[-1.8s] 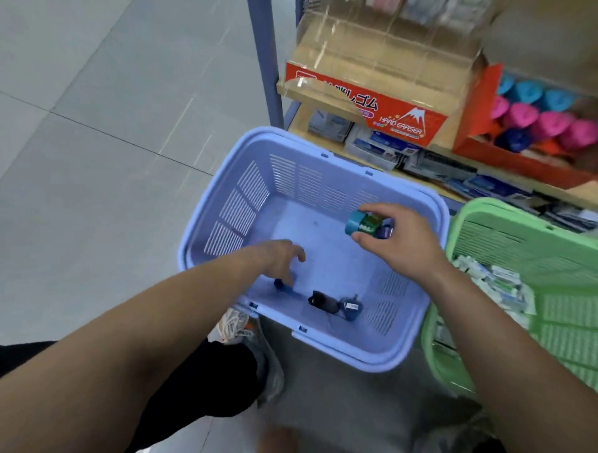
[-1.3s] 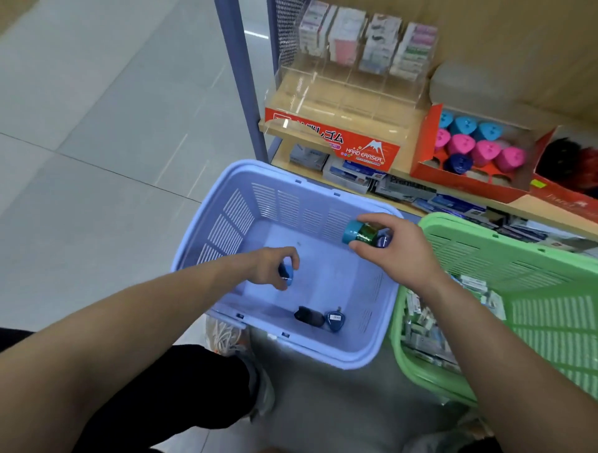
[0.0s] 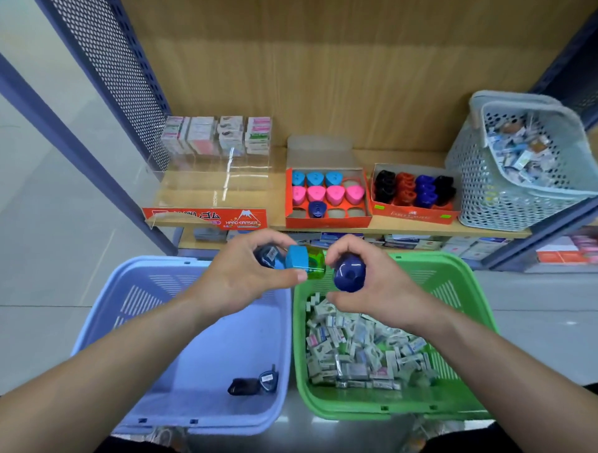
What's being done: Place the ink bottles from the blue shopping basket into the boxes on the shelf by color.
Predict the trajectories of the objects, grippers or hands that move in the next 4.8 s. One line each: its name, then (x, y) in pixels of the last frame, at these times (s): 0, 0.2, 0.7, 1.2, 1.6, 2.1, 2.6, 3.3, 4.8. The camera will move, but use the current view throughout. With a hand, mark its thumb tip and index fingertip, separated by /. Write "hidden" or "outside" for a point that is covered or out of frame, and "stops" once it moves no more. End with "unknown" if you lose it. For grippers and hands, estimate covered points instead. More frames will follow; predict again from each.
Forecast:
green ink bottle with light blue cap: (306, 262) (302, 260) (278, 256) (251, 248) (252, 245) (256, 250) (257, 248) (324, 226) (358, 187)
dark blue ink bottle: (349, 273) (346, 258) (333, 254) (308, 200) (297, 201) (296, 204) (296, 207) hidden (298, 206)
dark blue ink bottle: (270, 256) (268, 254) (247, 250) (220, 243) (223, 239) (227, 243) (229, 241) (291, 222) (286, 213)
left hand: (304, 275)/(299, 251) (302, 274)/(295, 247) (281, 271)/(274, 242) (254, 261)/(245, 234) (253, 258)/(244, 233) (257, 262)/(248, 238) (258, 262)/(250, 236) (324, 245)/(315, 209) (297, 230)/(298, 202)
right hand: (325, 297)/(328, 266) (325, 278)/(327, 249) (317, 249)/(315, 247) (301, 214)/(303, 193) (294, 215)/(292, 192) (292, 216)/(296, 205) (296, 216)/(297, 205) (328, 239)/(319, 213) (357, 199)/(361, 177)

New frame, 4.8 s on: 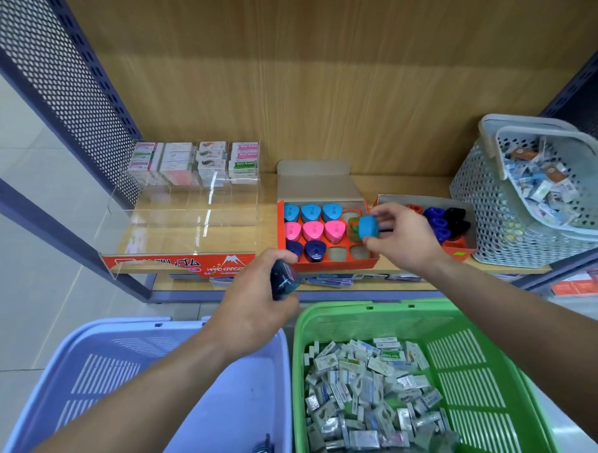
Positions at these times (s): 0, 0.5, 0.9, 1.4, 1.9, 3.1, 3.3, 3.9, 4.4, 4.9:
green ink bottle with light blue cap: (363, 228) (359, 209) (356, 207) (351, 211) stops
dark blue ink bottle: (283, 279) (269, 278) (268, 281) (270, 281) (307, 264) (344, 247) (342, 248) stops
dark blue ink bottle: (264, 446) (264, 446) (264, 446) (264, 446) (264, 446) (264, 446) (264, 446) (264, 446) (264, 446) (241, 441)
left hand: (296, 293)/(297, 258) (296, 290)/(275, 260) (295, 295)/(280, 261) (293, 295)/(283, 260) (320, 290)/(306, 243) (296, 298)/(287, 254) (301, 301)/(292, 255) (278, 314)/(270, 276) outside/(124, 450) outside
right hand: (363, 242)/(367, 216) (364, 218)/(354, 196) (359, 215)/(356, 207) (356, 212)/(356, 209) (330, 246)/(322, 240) (345, 254)/(345, 233) (339, 256)/(339, 236) (291, 300)/(293, 274) (206, 445)/(212, 415) outside

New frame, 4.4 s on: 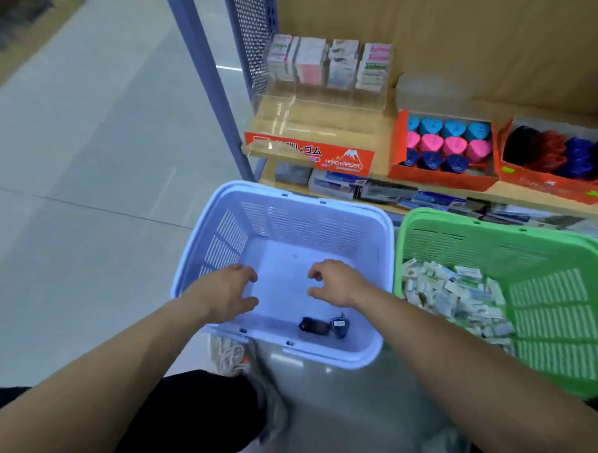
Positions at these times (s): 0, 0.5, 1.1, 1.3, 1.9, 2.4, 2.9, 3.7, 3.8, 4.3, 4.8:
dark blue ink bottle: (339, 326) (321, 314) (300, 300) (300, 302) (316, 242) (332, 255) (422, 205) (475, 209) (474, 211) (487, 160) (482, 170)
black ink bottle: (314, 326) (314, 326) (314, 326) (314, 326) (301, 328) (298, 321) (342, 220) (394, 227) (392, 226) (380, 220) (369, 213)
left hand: (255, 299)/(253, 277) (252, 301)/(252, 284) (260, 313)/(261, 295) (266, 306)/(266, 281) (286, 322)/(295, 305) (291, 315)/(295, 314) (370, 213)/(365, 209) (481, 209)/(474, 194) (470, 209)/(455, 197) (433, 207)/(429, 188) (405, 199)/(409, 181)
right hand: (310, 293)/(312, 278) (310, 331)/(308, 317) (312, 312)/(305, 293) (297, 312)/(294, 280) (298, 242)/(308, 227) (310, 257)/(317, 241) (411, 228)/(413, 176) (489, 227)/(510, 180) (487, 226)/(504, 191) (491, 167)/(504, 144) (487, 177)/(490, 152)

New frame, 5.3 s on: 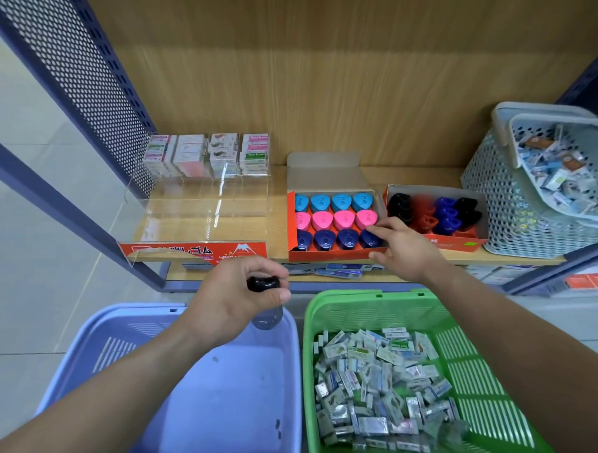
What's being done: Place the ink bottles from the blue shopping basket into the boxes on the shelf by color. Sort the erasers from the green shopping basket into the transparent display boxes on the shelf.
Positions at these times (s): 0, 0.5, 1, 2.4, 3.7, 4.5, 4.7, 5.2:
black ink bottle: (265, 301) (360, 264) (422, 274) (470, 227) stops
left hand: (288, 293)/(288, 278) (349, 281)/(364, 237) (414, 287)/(419, 251) (401, 250)/(397, 214) (378, 359)/(360, 330) (388, 374)/(375, 340) (385, 378)/(377, 342) (390, 373)/(383, 346)
right hand: (369, 250)/(370, 222) (379, 286)/(367, 263) (430, 289)/(426, 245) (472, 239)/(475, 217) (395, 356)/(405, 328) (389, 371)/(385, 338) (391, 372)/(388, 344) (396, 357)/(392, 341)

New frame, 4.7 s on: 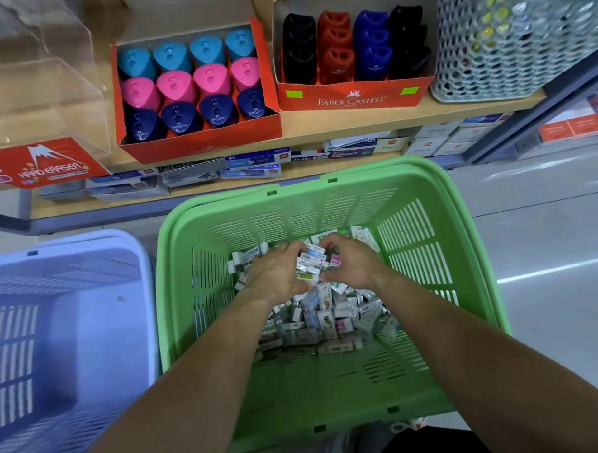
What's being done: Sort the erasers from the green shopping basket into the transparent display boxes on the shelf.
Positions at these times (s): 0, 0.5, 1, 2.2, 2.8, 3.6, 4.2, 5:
handful of white erasers: (309, 262) (308, 264) (303, 259) (274, 255) (264, 258) (269, 256) (282, 275) (275, 261)
left hand: (313, 285)/(305, 247) (317, 280)/(309, 251) (311, 273)/(298, 236) (295, 263)/(273, 249) (293, 256)/(261, 251) (292, 266)/(275, 261) (303, 290)/(274, 259) (320, 271)/(287, 256)
right hand: (321, 277)/(319, 248) (326, 261)/(324, 243) (330, 251)/(333, 232) (311, 286)/(318, 252) (309, 252)/(305, 235) (329, 250)/(324, 236) (320, 279)/(331, 270) (296, 258)/(302, 244)

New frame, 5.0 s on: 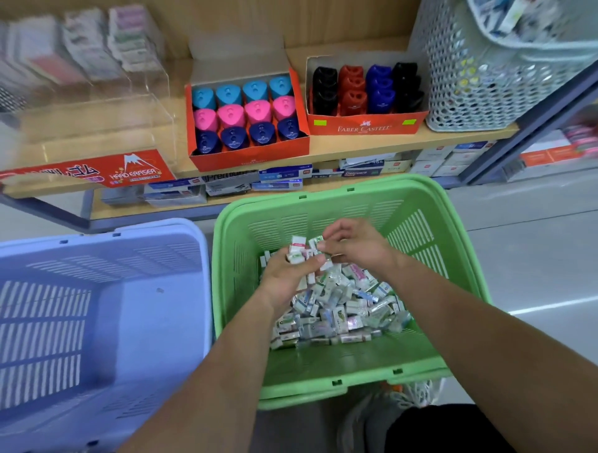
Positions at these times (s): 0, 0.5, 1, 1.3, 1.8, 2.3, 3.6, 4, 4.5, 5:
handful of white erasers: (300, 252) (284, 257) (279, 231) (164, 222) outside outside outside outside outside outside
white eraser with green stripe: hidden hidden (330, 250) (277, 229) (5, 183) outside (7, 125) outside stops
white eraser with green label: hidden hidden (291, 235) (182, 228) outside outside outside outside outside (35, 112)
left hand: (339, 257)/(308, 251) (302, 266)/(275, 258) (299, 251)/(283, 234) (190, 253)/(179, 239) outside outside outside outside outside outside
right hand: (317, 249)/(322, 239) (310, 290)/(314, 267) (325, 258)/(320, 255) (278, 249)/(267, 218) (29, 206)/outside outside outside outside outside (40, 97)/(35, 102)

